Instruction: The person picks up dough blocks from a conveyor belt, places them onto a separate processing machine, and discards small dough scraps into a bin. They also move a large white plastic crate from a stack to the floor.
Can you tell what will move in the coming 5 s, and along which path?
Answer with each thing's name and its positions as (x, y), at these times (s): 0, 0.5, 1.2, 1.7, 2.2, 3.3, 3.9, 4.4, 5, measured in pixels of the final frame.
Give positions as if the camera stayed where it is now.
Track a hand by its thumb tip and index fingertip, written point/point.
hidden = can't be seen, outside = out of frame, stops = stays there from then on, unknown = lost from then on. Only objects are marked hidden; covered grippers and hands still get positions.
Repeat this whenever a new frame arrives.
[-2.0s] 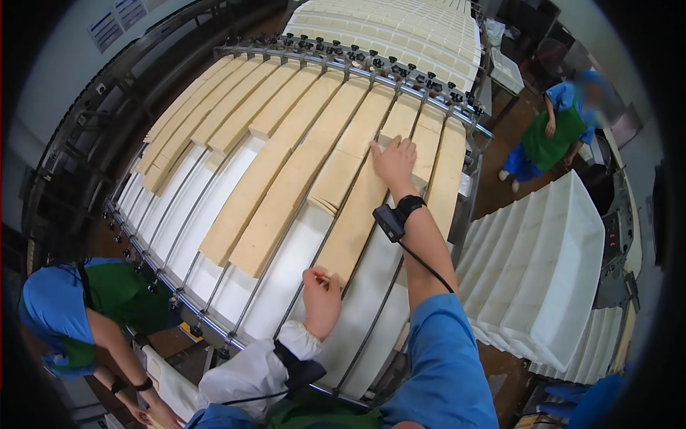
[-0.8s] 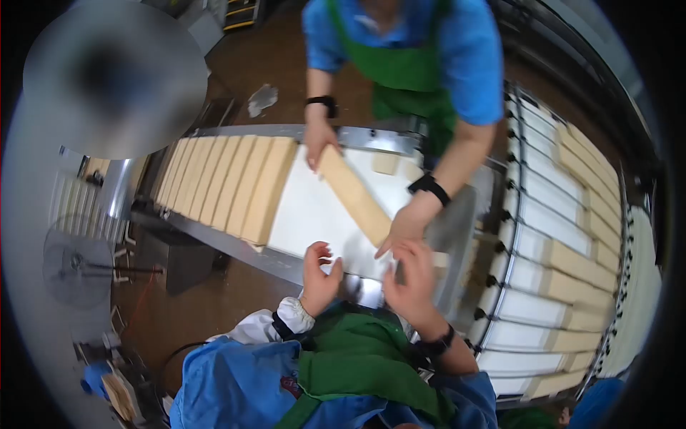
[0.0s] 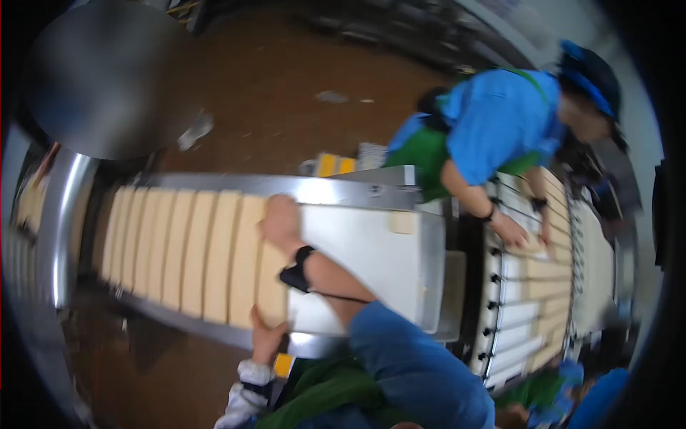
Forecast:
long dough block: (273, 268) (357, 289) (528, 320) (530, 315) (541, 317) hidden (540, 311) stops
long dough block: hidden hidden hidden hidden hidden (288, 273) (358, 277) (492, 332) (531, 353)
left hand: (286, 323)/(254, 305) (310, 329)/(297, 296) (502, 336)/(511, 309) (506, 317)/(506, 308) (502, 313)/(506, 309) (300, 333)/(267, 312) (313, 327)/(294, 296) (409, 338)/(414, 312) (503, 366)/(504, 350)
right hand: (266, 218)/(274, 205) (378, 278)/(383, 264) (531, 317)/(534, 304) (543, 300)/(548, 304) (516, 312)/(531, 303) (279, 230)/(286, 205) (344, 239)/(366, 221) (473, 323)/(478, 312) (536, 341)/(538, 335)

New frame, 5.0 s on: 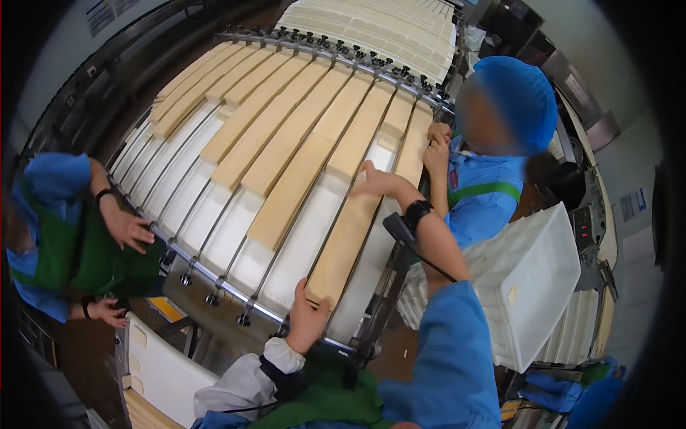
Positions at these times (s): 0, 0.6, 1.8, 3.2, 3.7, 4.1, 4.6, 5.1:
long dough block: (345, 238) (356, 208) (376, 170) hidden (385, 147) stops
long dough block: hidden hidden hidden outside (146, 417) (193, 422) (380, 302) (428, 242)
small dough scrap: hidden (332, 265) (200, 320) hidden hidden hidden hidden hidden
left hand: (327, 301)/(307, 283) (333, 262)/(319, 256) (213, 350)/(190, 340) outside (199, 428)/(179, 420) (249, 413)/(225, 381) (363, 344)/(342, 315) (358, 295)/(345, 287)
right hand: (353, 195)/(360, 174) (363, 140)/(380, 141) (349, 220)/(351, 209) (136, 403)/(127, 392) (171, 380)/(159, 371) (286, 333)/(262, 313) (400, 242)/(382, 210) (392, 288)/(398, 278)

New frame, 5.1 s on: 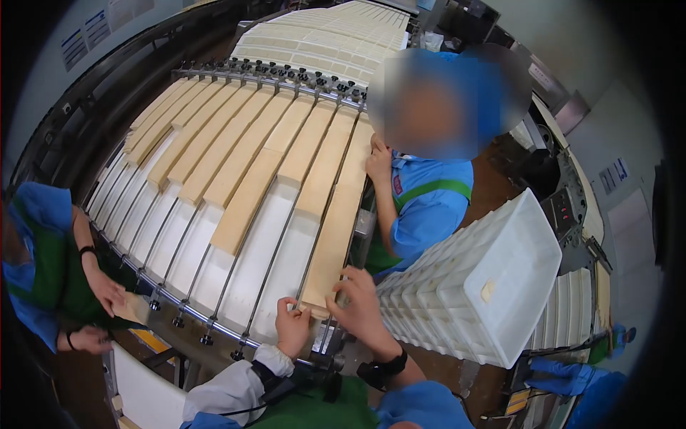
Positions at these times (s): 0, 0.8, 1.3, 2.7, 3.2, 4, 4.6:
long dough block: hidden hidden hidden outside outside (151, 422) (217, 346)
small dough scrap: (313, 310) (296, 325) (191, 353) hidden hidden hidden hidden
left hand: (309, 308)/(296, 301) (289, 330)/(274, 313) (188, 348)/(165, 337) outside outside outside (216, 397)/(191, 372)
right hand: (334, 298)/(337, 287) (313, 301)/(319, 267) (302, 315)/(302, 300) (159, 422)/(151, 417) outside/(124, 425) (152, 407)/(140, 389) (254, 309)/(230, 288)

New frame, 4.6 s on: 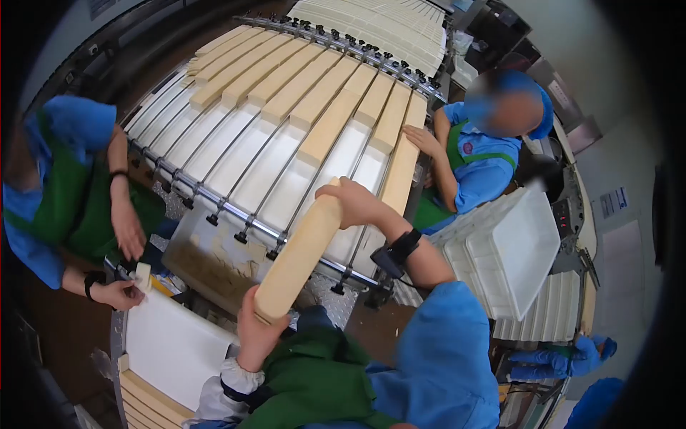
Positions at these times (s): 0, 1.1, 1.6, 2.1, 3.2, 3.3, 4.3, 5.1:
long dough block: (401, 174) (417, 156) (417, 149) stops
long dough block: (299, 255) (364, 134) stops
long dough block: hidden hidden hidden (152, 415) (158, 380) (169, 376) (359, 206) (379, 158)
small dough scrap: hidden (320, 199) (224, 246) hidden hidden hidden hidden hidden
left hand: (285, 317)/(258, 289) (314, 202)/(313, 198) (224, 290)/(210, 285) (213, 412)/(205, 417) (201, 408)/(179, 403) (205, 404)/(182, 397) (357, 263)/(336, 235) (266, 273)/(251, 264)
right hand: (338, 222)/(320, 199) (381, 218)/(382, 212) (314, 235)/(313, 222) (163, 378)/(154, 374) (149, 352)/(143, 326) (175, 360)/(155, 327) (381, 181)/(368, 155) (347, 213)/(352, 181)

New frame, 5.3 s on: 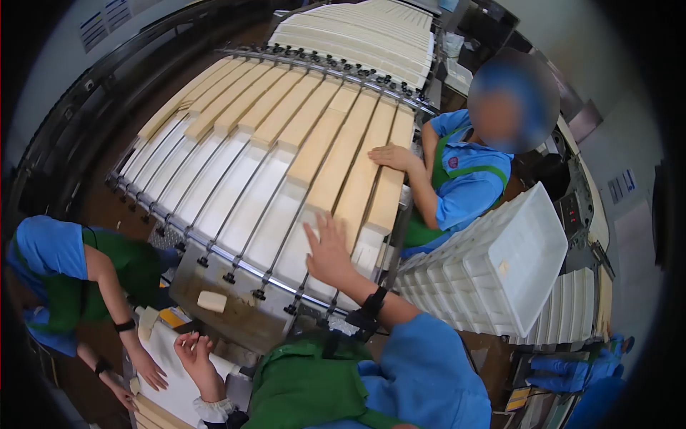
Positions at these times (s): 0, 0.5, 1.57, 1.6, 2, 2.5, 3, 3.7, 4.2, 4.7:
long dough block: (357, 198) hidden hidden hidden hidden (361, 182) stops
long dough block: hidden outside (163, 428) (162, 426) (177, 409) (201, 310) (252, 199) (275, 163) stops
small dough scrap: hidden hidden hidden hidden hidden hidden (221, 239) (195, 251) hidden hidden
left hand: (202, 338)/(187, 333) (210, 427)/outside outside outside (207, 428)/(187, 424) (202, 354)/(175, 338) (234, 238)/(218, 230) (193, 258)/(185, 253) (189, 413)/(178, 418) outside
right hand: (311, 254)/(307, 223) (182, 428)/(168, 426) (147, 406)/(135, 393) (147, 402)/(135, 388) (187, 393)/(165, 376) (225, 278)/(206, 254) (247, 200)/(254, 171) (305, 277)/(304, 263) (182, 375)/(173, 368) (150, 419)/(135, 409)

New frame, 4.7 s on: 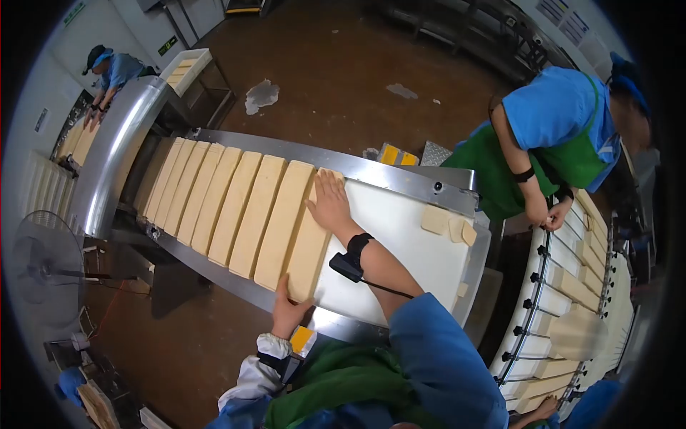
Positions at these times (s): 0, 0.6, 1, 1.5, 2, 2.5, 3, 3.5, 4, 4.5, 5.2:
long dough block: (310, 238) (339, 245) (397, 289) (516, 346) (542, 351) (549, 354) stops
small dough scrap: hidden hidden hidden hidden hidden (524, 339) (505, 339) hidden hidden hidden hidden
left hand: (313, 300)/(285, 275) (321, 299)/(305, 273) (341, 310)/(339, 270) (482, 355)/(498, 329) (528, 357)/(535, 330) (524, 335)/(536, 325) (504, 341)/(513, 318) (501, 364)/(513, 352) (501, 366)/(509, 355) (500, 368)/(509, 359) (469, 348)/(475, 330)
right hand: (309, 199)/(320, 174) (347, 199)/(359, 187) (421, 291)/(432, 270) (525, 352)/(541, 339) (546, 347)/(556, 346) (532, 355)/(540, 348) (508, 379)/(523, 376) (494, 383)/(502, 379) (494, 383)/(501, 379) (494, 383)/(501, 380) (501, 359)/(516, 349)

